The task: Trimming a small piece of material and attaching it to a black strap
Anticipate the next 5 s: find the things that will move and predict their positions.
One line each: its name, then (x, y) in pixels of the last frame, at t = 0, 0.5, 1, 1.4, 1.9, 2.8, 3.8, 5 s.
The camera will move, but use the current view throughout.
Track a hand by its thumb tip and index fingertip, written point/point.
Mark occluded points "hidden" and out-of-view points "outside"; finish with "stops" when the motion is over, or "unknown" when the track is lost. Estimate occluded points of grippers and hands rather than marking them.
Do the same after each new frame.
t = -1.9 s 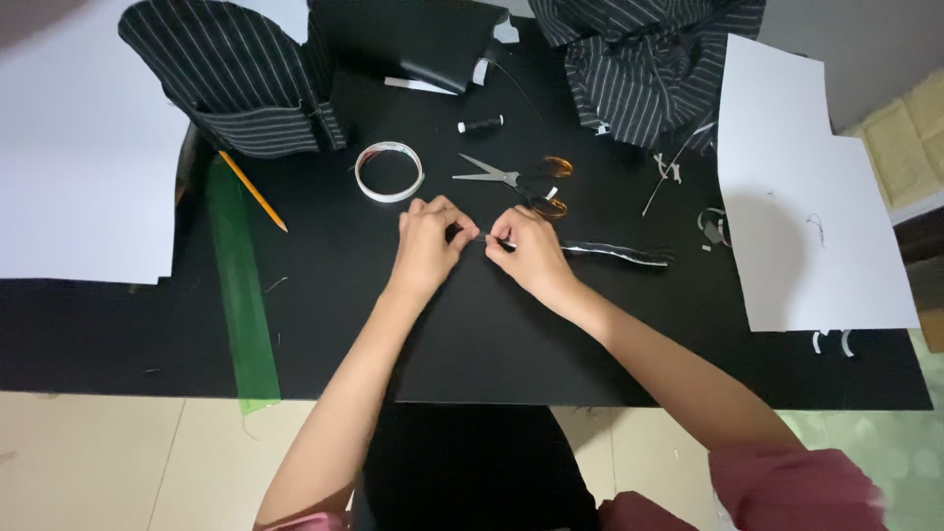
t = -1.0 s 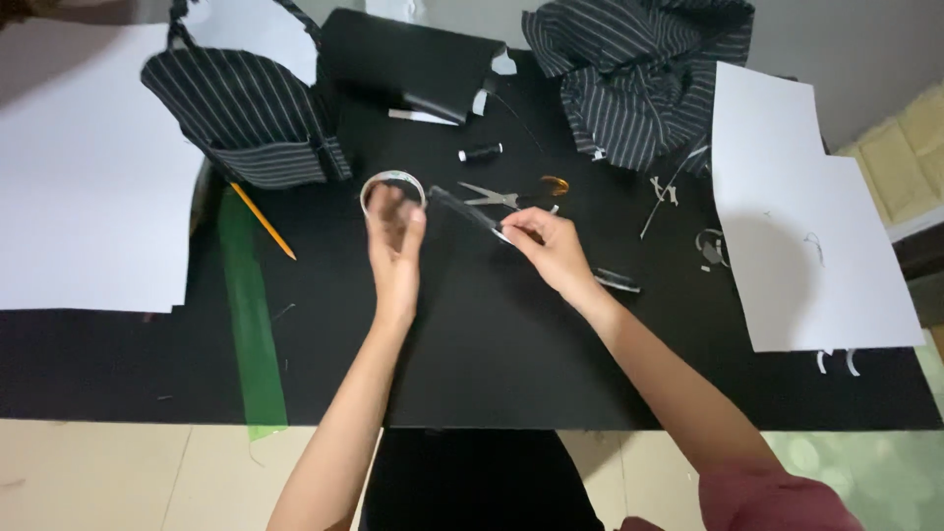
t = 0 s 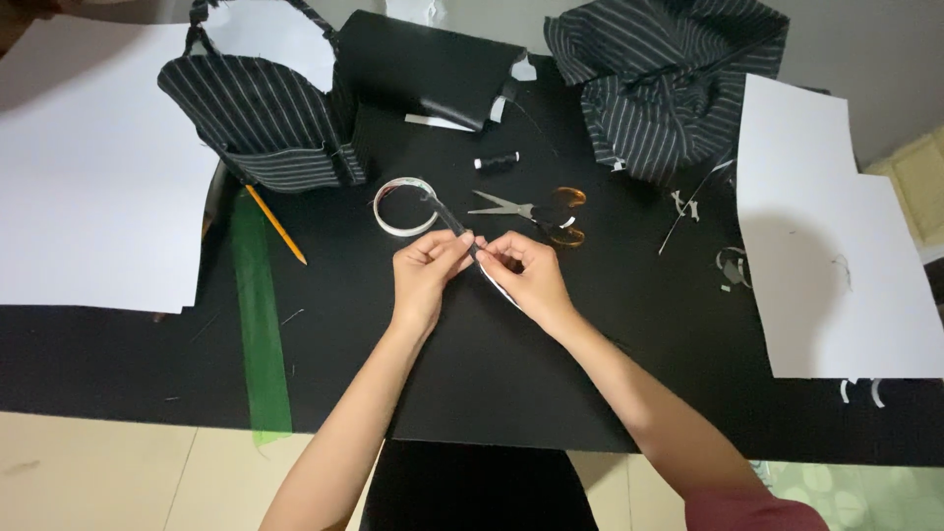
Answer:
black fabric strap: (499, 286) (497, 277) (492, 269) (495, 260) (526, 266) (523, 282) (511, 262) (499, 250)
left hand: (473, 238)/(470, 233) (476, 240)/(473, 237) (439, 222)/(436, 219) (395, 219)/(398, 227) (480, 273)/(489, 249) (498, 288)/(491, 292) (483, 265)/(490, 277) (481, 269)/(490, 266)
right hand: (479, 256)/(480, 258) (467, 262)/(477, 259) (488, 264)/(479, 265) (519, 268)/(514, 276) (555, 272)/(552, 268) (504, 281)/(516, 293) (482, 282)/(489, 275) (482, 282)/(489, 274)

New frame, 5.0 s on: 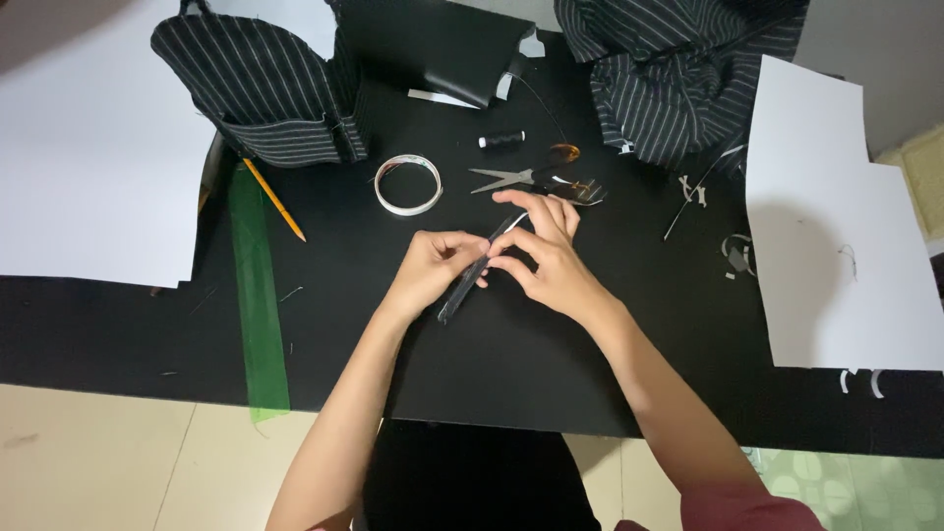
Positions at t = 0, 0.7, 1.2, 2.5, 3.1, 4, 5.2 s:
black fabric strap: (504, 230) (515, 250) (501, 253) (517, 252) (514, 254) (550, 250) (550, 250)
white tape roll: (407, 184) (407, 184) (407, 184) (407, 184) (407, 184) (415, 191) (449, 220)
orange-handled scissors: (533, 177) (533, 177) (533, 177) (533, 177) (533, 177) (548, 187) (567, 218)
left hand: (485, 249)/(495, 246) (490, 267)/(493, 247) (486, 260)/(486, 243) (488, 271)/(495, 248) (475, 259)/(485, 246) (422, 203)/(420, 202) (467, 224)/(469, 221)
right hand: (486, 262)/(494, 254) (496, 260)/(492, 244) (490, 267)/(497, 265) (496, 264)/(505, 262) (517, 245)/(517, 237) (559, 201)/(567, 178) (500, 229)/(503, 217)

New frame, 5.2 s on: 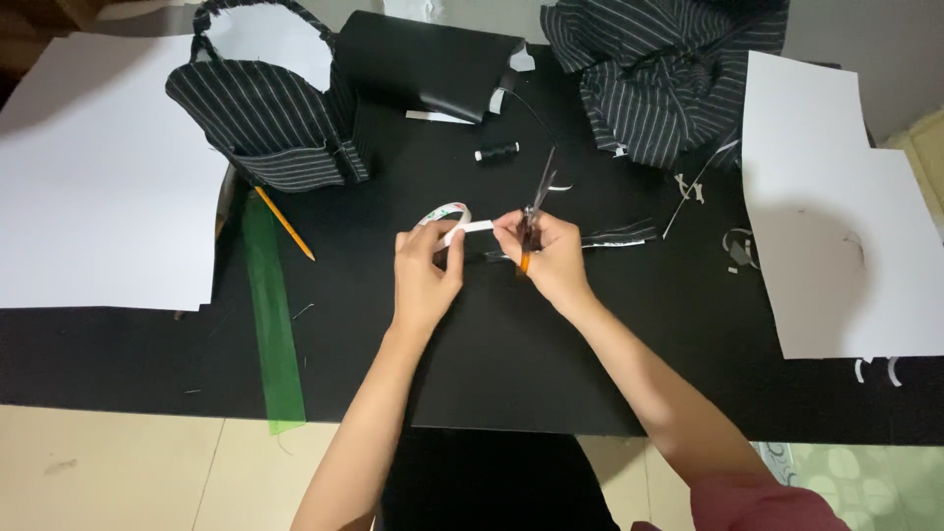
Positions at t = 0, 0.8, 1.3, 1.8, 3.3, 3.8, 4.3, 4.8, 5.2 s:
white tape roll: (443, 229) (434, 206) (429, 204) (429, 206) (364, 216) stops
orange-handled scissors: (533, 217) (487, 245) (485, 245) (489, 238) (498, 231) (472, 257) stops
small white tape piece: hidden hidden hidden (450, 199) (408, 206) (424, 206) stops
left hand: (461, 231)/(462, 229) (438, 224)/(440, 224) (436, 221)/(439, 217) (436, 224)/(438, 228) (409, 211)/(405, 207) (423, 217)/(393, 182) (426, 219)/(397, 183) (426, 218)/(398, 183) (428, 220)/(404, 184)
right hand: (494, 235)/(496, 223) (472, 281)/(513, 268) (481, 278)/(523, 274) (499, 265)/(524, 259) (510, 254)/(523, 211) (457, 286)/(478, 296) (456, 290)/(487, 299) (453, 292)/(488, 305) (460, 297)/(495, 297)

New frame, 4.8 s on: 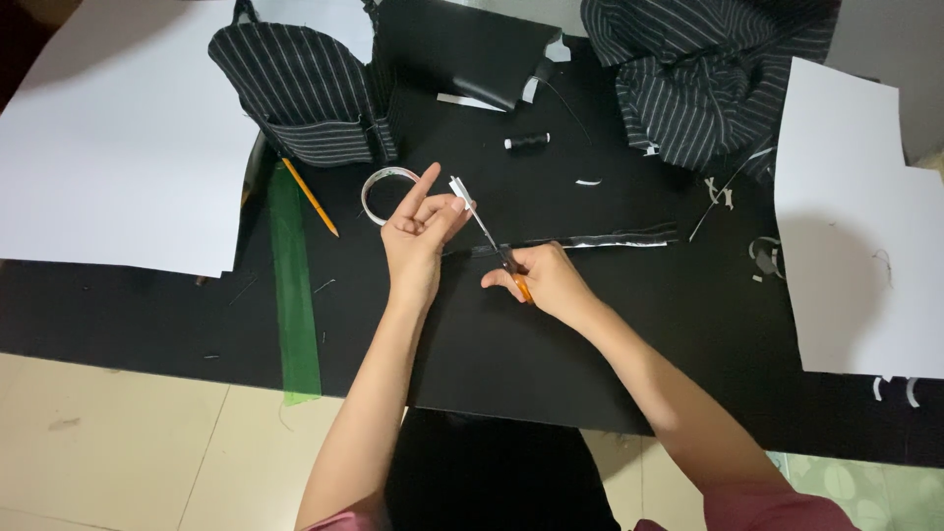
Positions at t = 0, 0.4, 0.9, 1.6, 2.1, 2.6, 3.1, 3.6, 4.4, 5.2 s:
orange-handled scissors: (496, 249) (498, 249) (543, 184) (507, 182) stops
small white tape piece: (459, 193) (459, 194) (456, 186) (492, 193) (535, 223) (527, 246) (525, 251) (520, 250) (519, 254) (522, 246)
small white tape piece: hidden hidden (504, 140) (462, 161) stops
left hand: (461, 202)/(433, 165) (462, 205)/(439, 166) (443, 196)/(433, 164) (463, 218)/(453, 160) (513, 261)/(524, 240) (507, 261)/(515, 256) (494, 270)/(505, 270) (492, 271)/(505, 268) (497, 271)/(511, 260) (504, 258)/(505, 255)
right hand: (478, 280)/(513, 295) (485, 285)/(520, 288) (530, 227)/(563, 188) (503, 204)/(498, 193) (548, 227)/(543, 227) (542, 246)/(540, 246) (532, 250)/(535, 251) (525, 254)/(535, 249) (524, 255)/(537, 251) (526, 250)/(527, 242)

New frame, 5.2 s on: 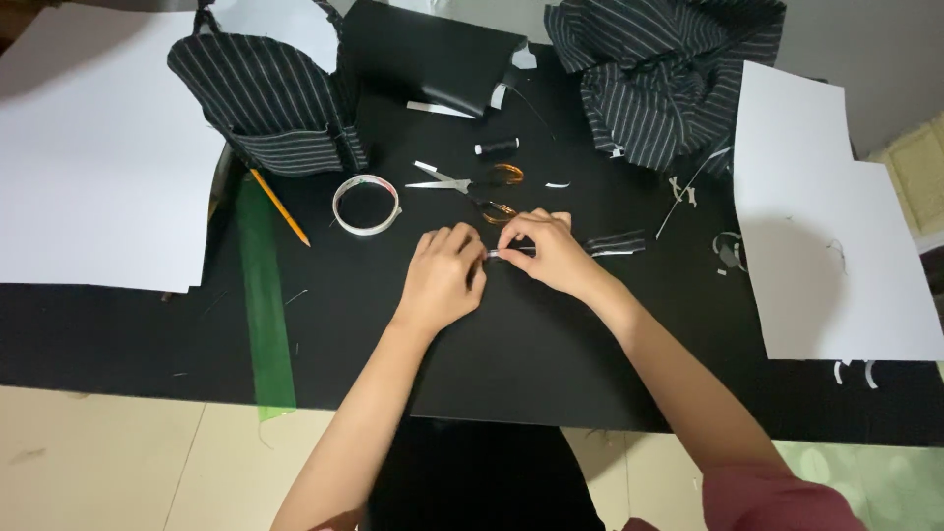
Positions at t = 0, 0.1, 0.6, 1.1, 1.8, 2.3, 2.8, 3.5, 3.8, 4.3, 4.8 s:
black fabric strap: (527, 248) (527, 247) (506, 218) (495, 208) (506, 219) (505, 231) (503, 239) (513, 256) (507, 248) (516, 259) (519, 259)
small white tape piece: (494, 252) (493, 251) (495, 229) (491, 231) (527, 214) (705, 215) stops
left hand: (478, 265)/(478, 262) (482, 261)/(479, 259) (480, 245)/(485, 242) (482, 246)/(492, 243) (486, 245)/(492, 243) (487, 252)/(498, 242) (477, 255)/(484, 254) (481, 262)/(481, 272) (474, 254)/(473, 269) (480, 262)/(478, 267) (479, 276)/(477, 268)
right hand: (500, 256)/(500, 248) (497, 254)/(498, 246) (505, 222)/(505, 215) (493, 241)/(494, 244) (548, 220)/(546, 213) (785, 196)/(793, 221) (498, 256)/(502, 235) (507, 260)/(500, 245) (502, 264)/(508, 239) (490, 272)/(496, 271) (489, 272)/(496, 269)

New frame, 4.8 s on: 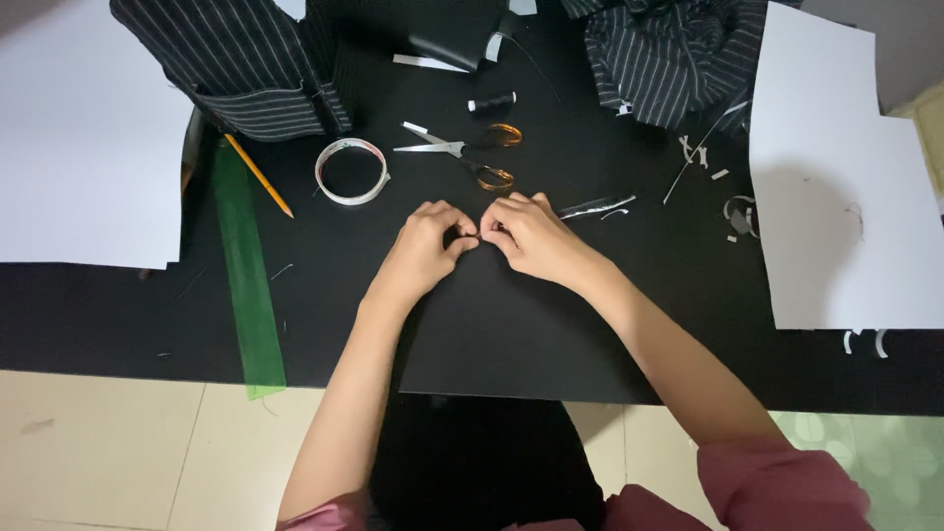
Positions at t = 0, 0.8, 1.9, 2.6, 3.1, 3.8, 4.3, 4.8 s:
small white tape piece: (415, 127) (415, 127) (415, 127) (415, 127) (415, 127) (415, 127) (415, 126) (426, 94)
left hand: (474, 244)/(471, 236) (471, 241)/(471, 236) (469, 236)/(476, 237) (482, 240)/(485, 236) (486, 238)/(485, 234) (481, 224)/(473, 217) (484, 203)/(463, 225) (450, 176)/(451, 194)
right hand: (485, 239)/(492, 236) (481, 239)/(491, 238) (496, 246)/(494, 238) (502, 244)/(504, 239) (495, 240)/(503, 232) (539, 210)/(536, 200) (425, 128)/(427, 117) (443, 100)/(439, 96)

